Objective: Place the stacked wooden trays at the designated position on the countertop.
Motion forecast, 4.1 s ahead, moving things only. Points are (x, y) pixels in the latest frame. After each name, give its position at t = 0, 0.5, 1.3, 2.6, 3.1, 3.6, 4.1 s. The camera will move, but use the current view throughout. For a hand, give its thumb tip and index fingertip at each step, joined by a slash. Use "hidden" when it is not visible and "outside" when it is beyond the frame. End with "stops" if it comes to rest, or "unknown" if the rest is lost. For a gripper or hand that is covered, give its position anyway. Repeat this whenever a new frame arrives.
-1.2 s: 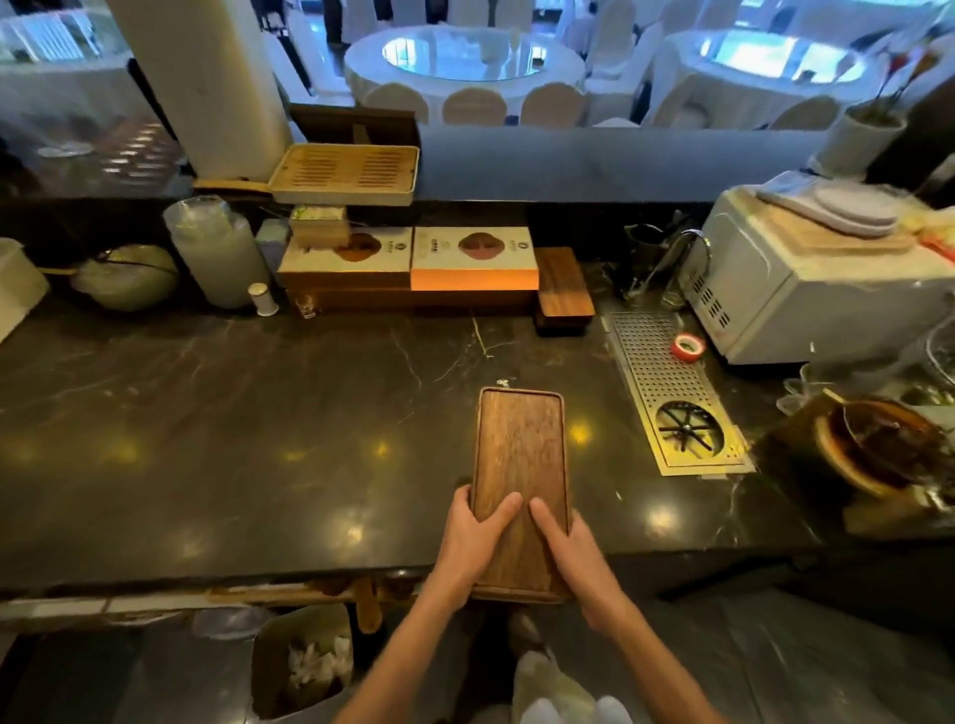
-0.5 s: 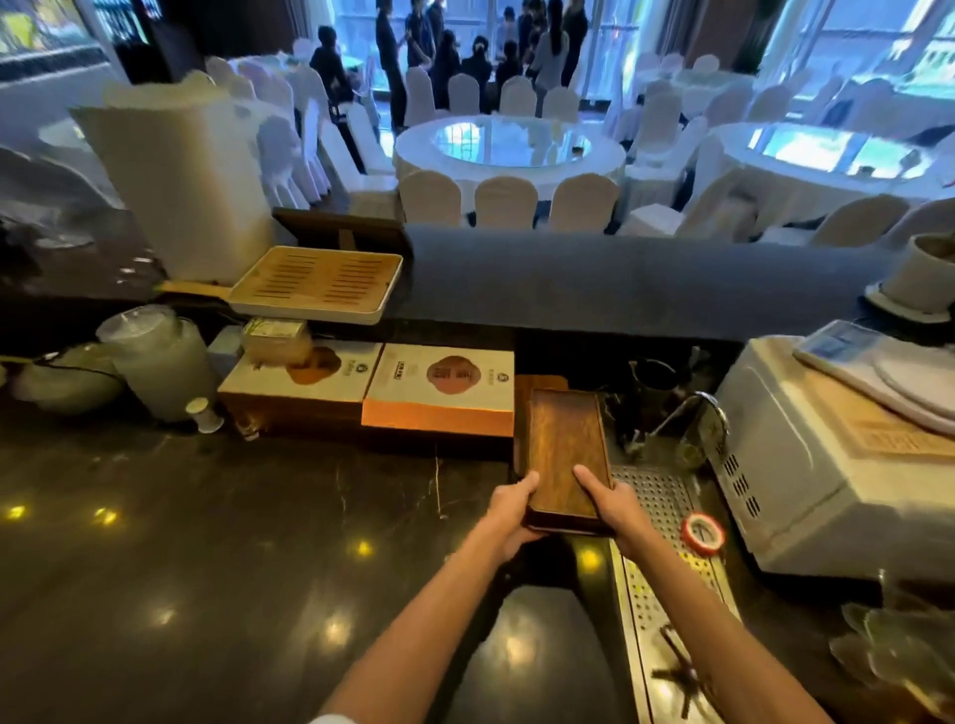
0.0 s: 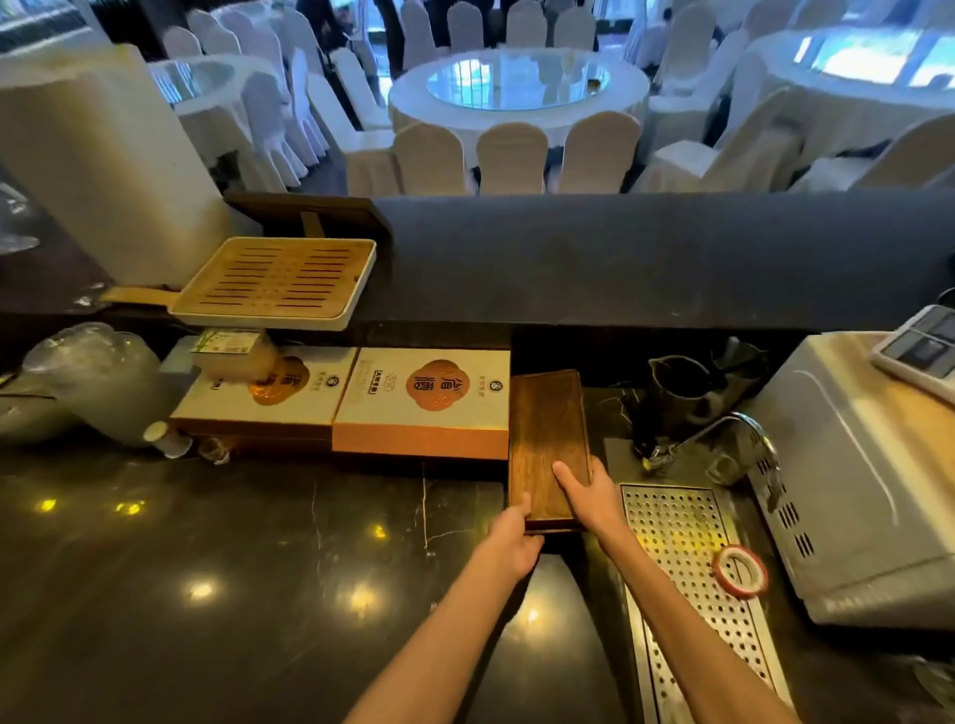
stack of dark wooden trays: (548, 446) (547, 426) (549, 415) stops
left hand: (533, 497)/(538, 500) (532, 474)/(534, 474) (508, 443)/(530, 442) (530, 484)/(548, 427) (522, 484)/(545, 428) (544, 504)/(543, 429) (524, 527)/(529, 458)
right hand: (555, 463)/(570, 461) (556, 442)/(565, 435) (560, 424)/(569, 420) (565, 504)/(567, 427) (565, 506)/(565, 425) (559, 507)/(566, 420) (569, 538)/(571, 461)

